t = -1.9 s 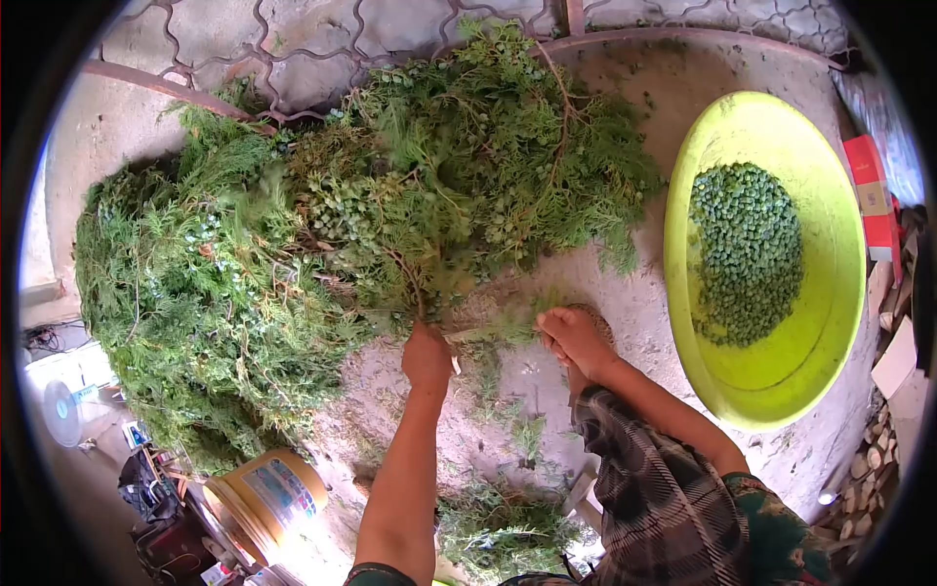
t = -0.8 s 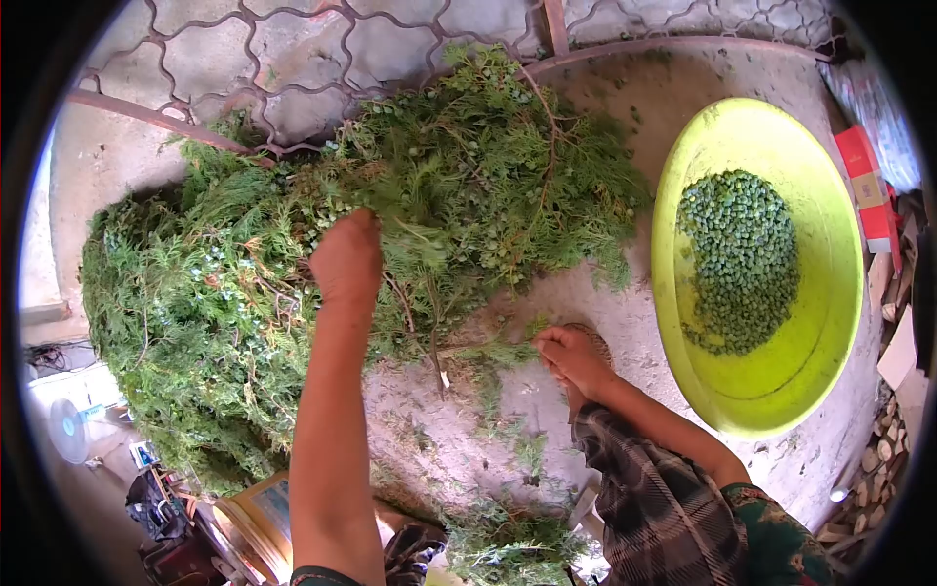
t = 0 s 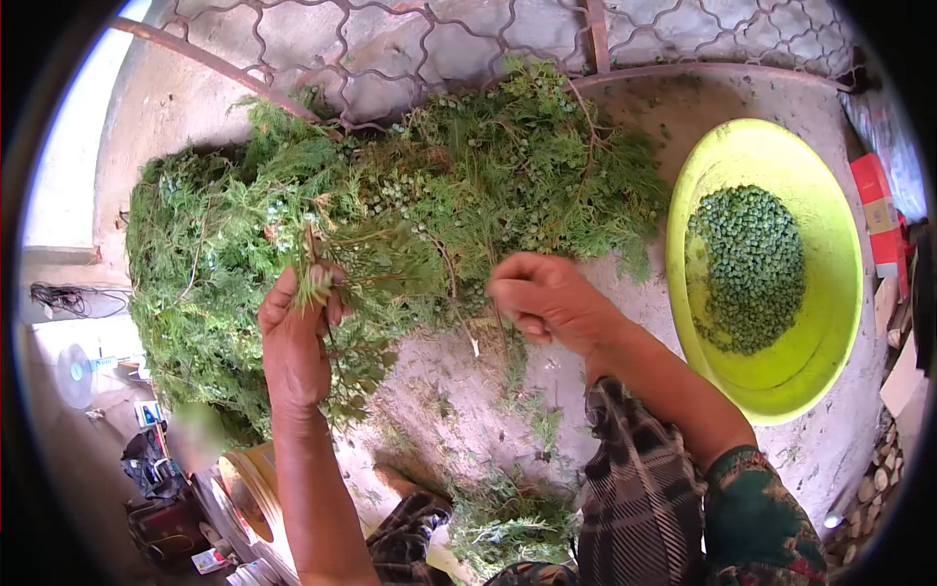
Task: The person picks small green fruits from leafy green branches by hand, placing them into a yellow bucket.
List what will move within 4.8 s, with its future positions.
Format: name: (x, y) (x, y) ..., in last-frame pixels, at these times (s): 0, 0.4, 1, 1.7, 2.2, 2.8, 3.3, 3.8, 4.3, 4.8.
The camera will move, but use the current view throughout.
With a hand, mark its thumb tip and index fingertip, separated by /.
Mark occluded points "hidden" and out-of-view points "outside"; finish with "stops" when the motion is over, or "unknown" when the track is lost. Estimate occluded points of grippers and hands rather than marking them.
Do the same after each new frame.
leafy cypress sprig: (340, 293) (313, 429) (284, 552) (311, 583) (322, 569) (316, 544) (314, 554) (308, 565) (334, 562) (349, 558)
handful of small green fruits: hidden (368, 312) (332, 525) outside outside outside (368, 584) outside (413, 576) outside
left hand: (315, 268)/(335, 277) (279, 437)/(308, 435) (250, 550)/(273, 520) (269, 569)/(280, 555) (279, 558)/(285, 546) (262, 527)/(280, 530) (285, 540)/(301, 539) (250, 551)/(257, 551) (267, 540)/(276, 539) (278, 530)/(283, 529)
right hand: (504, 282)/(500, 287) (386, 405)/(389, 310) (341, 558)/(337, 521) outside/(356, 575) outside/(380, 581) outside/(380, 585) outside outside (371, 585)/(381, 557) outside/(388, 576)

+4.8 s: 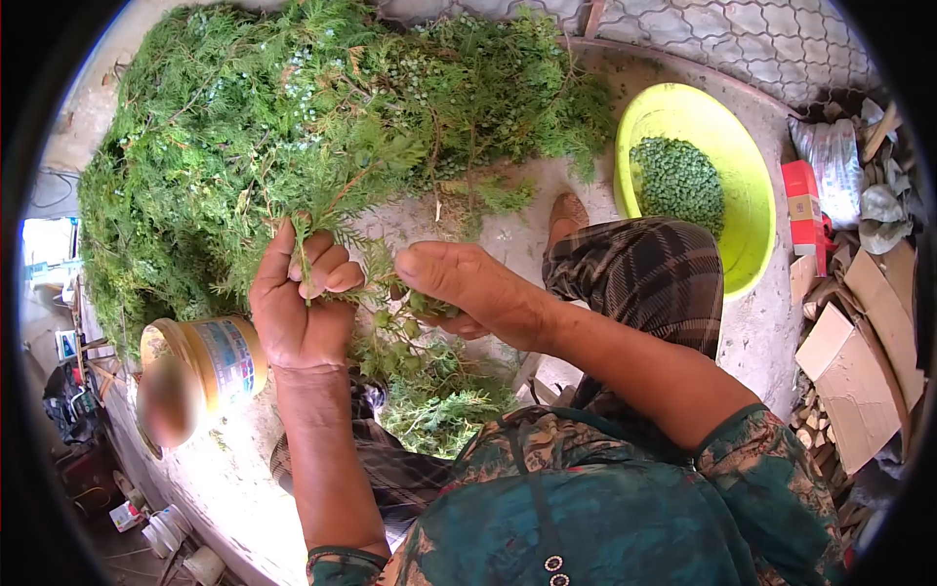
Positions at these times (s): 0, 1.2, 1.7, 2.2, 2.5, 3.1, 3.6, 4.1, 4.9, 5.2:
leafy cypress sprig: (359, 271) (356, 269) (356, 276) (321, 278) (329, 266) (373, 279) (351, 285) (347, 285) (329, 280) (328, 283)
handful of small green fruits: (429, 305) (452, 274) (462, 231) hidden hidden hidden hidden hidden hidden hidden
handful of small green fruits: hidden hidden hidden hidden hidden (445, 328) (485, 316) (410, 313) (386, 300) (430, 346)
left hand: (280, 229)/(298, 212) (280, 231)/(282, 256) (278, 234)/(280, 256) (251, 241)/(251, 267) (266, 237)/(265, 266) (297, 236)/(296, 259) (282, 246)/(288, 261) (278, 246)/(280, 269) (262, 250)/(265, 272) (255, 249)/(257, 278)
right hand: (402, 258)/(405, 291) (435, 233)/(429, 249) (432, 238)/(432, 236) (744, 121)/(738, 109) (589, 194)/(590, 192) (434, 307)/(438, 319) (468, 277)/(476, 303) (384, 327)/(394, 328) (367, 308)/(366, 293) (405, 311)/(407, 337)

